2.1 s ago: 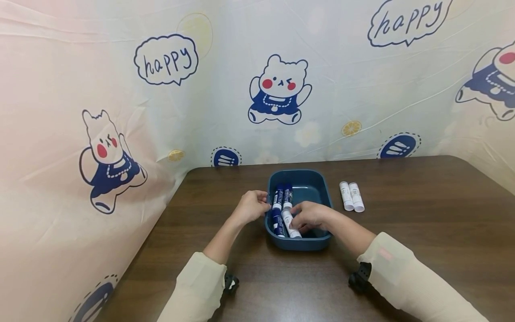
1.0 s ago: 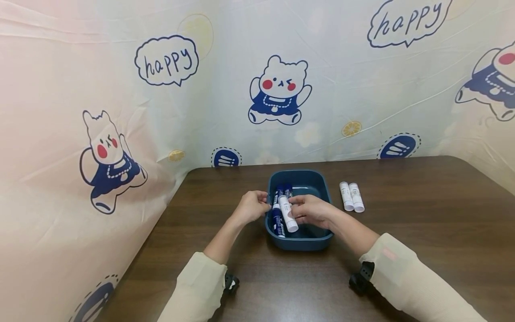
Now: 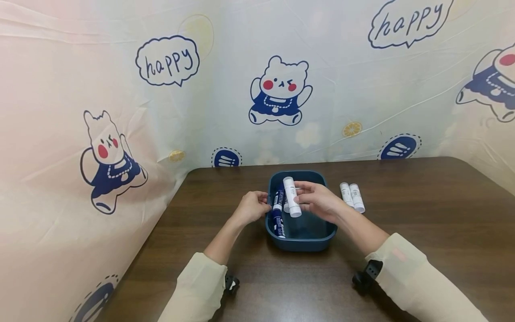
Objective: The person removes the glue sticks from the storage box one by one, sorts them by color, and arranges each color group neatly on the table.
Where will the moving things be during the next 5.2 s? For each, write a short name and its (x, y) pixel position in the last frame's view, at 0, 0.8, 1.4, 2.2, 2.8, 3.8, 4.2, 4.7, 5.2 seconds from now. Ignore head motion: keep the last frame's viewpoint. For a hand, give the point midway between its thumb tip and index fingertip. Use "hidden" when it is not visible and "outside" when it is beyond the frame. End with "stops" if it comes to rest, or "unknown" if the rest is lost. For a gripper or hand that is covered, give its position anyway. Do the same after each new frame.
white glue stick: (292, 197) (315, 189) (336, 184) (356, 183) (366, 185) (370, 194) (370, 196) stops
right hand: (286, 190) (309, 183) (332, 178) (350, 177) (360, 179) (364, 189) (363, 192) stops

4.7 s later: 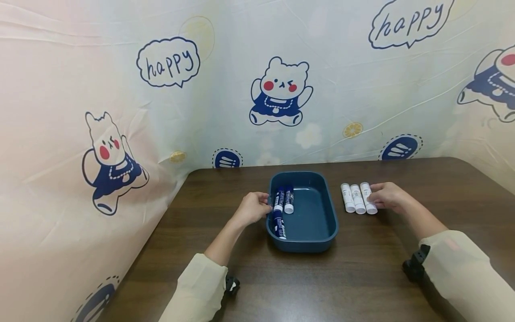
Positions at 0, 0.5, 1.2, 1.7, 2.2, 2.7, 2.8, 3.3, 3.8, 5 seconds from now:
right hand: (363, 194) (362, 196) (362, 197) (362, 197) (361, 186) (354, 177) (351, 176) (338, 175) (328, 174) (303, 173)

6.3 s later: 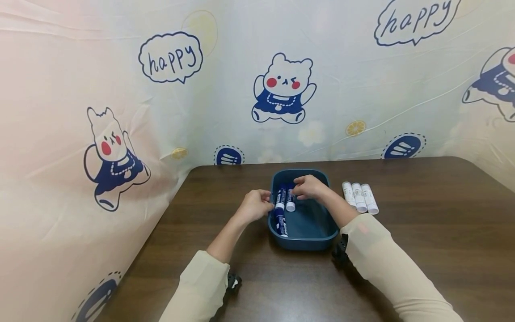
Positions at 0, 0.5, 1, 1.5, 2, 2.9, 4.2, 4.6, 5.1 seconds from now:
blue glue stick: (291, 199) (291, 199) (290, 198) (291, 198) (292, 198) (289, 191) (287, 176) (283, 175) (294, 174)
right hand: (285, 186) (286, 191) (285, 193) (283, 193) (284, 194) (282, 189) (281, 175) (278, 174) (289, 173)

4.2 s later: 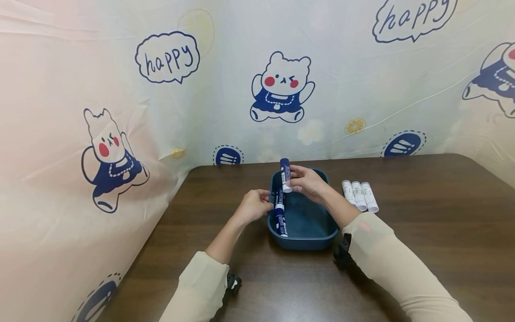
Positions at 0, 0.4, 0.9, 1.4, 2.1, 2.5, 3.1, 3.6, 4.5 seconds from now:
blue glue stick: (286, 175) (282, 174) (293, 174) (313, 178) (347, 188) (353, 199) (354, 211) (355, 221) (358, 228)
right hand: (280, 174) (277, 173) (288, 172) (309, 177) (343, 187) (350, 198) (350, 211) (351, 220) (353, 227)

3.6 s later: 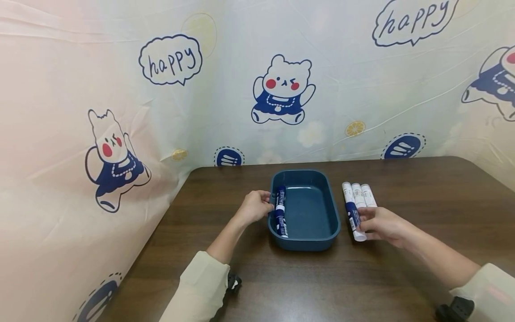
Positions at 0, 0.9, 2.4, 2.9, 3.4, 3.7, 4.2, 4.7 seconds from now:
right hand: (351, 221) (353, 228) (355, 232) (356, 231) (355, 220) (348, 208) (335, 199) (320, 196)

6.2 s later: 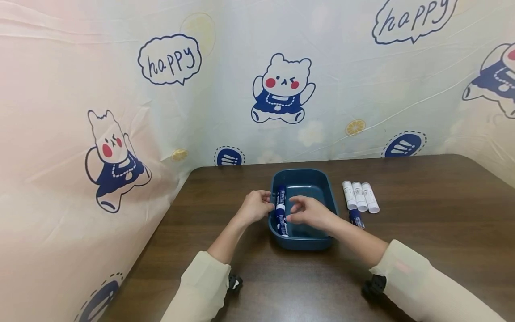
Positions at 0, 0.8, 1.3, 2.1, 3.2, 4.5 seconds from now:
blue glue stick: (282, 223) (282, 223) (282, 222) (281, 222) (283, 223) (279, 208)
right hand: (281, 209) (274, 216) (275, 220) (273, 222) (276, 221) (274, 204)

